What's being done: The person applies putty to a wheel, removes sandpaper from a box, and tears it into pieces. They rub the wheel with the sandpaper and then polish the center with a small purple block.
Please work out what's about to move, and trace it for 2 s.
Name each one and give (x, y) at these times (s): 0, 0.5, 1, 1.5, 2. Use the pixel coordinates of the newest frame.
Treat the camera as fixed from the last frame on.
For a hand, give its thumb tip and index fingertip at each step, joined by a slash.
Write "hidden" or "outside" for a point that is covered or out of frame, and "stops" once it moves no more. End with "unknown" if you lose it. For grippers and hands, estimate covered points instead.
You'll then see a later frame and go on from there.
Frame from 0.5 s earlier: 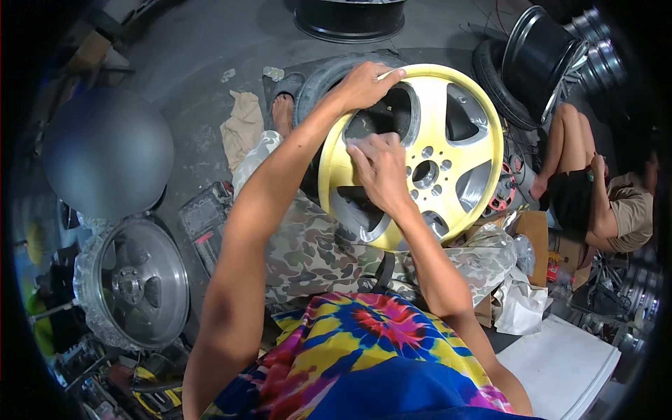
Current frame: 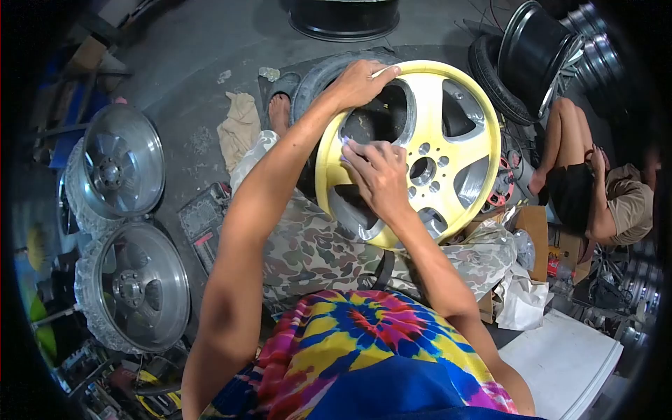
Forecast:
small purple block: (346, 142) (382, 148) (419, 99) (411, 167) (415, 181)
left hand: (398, 69)/(390, 70) (400, 70)/(390, 73) (396, 92)/(393, 87) (370, 171)/(371, 159) (228, 228)/(208, 219)
right hand: (346, 161)/(346, 147) (376, 159)/(376, 152) (426, 122)/(418, 112) (422, 164)/(420, 167) (412, 191)/(414, 183)

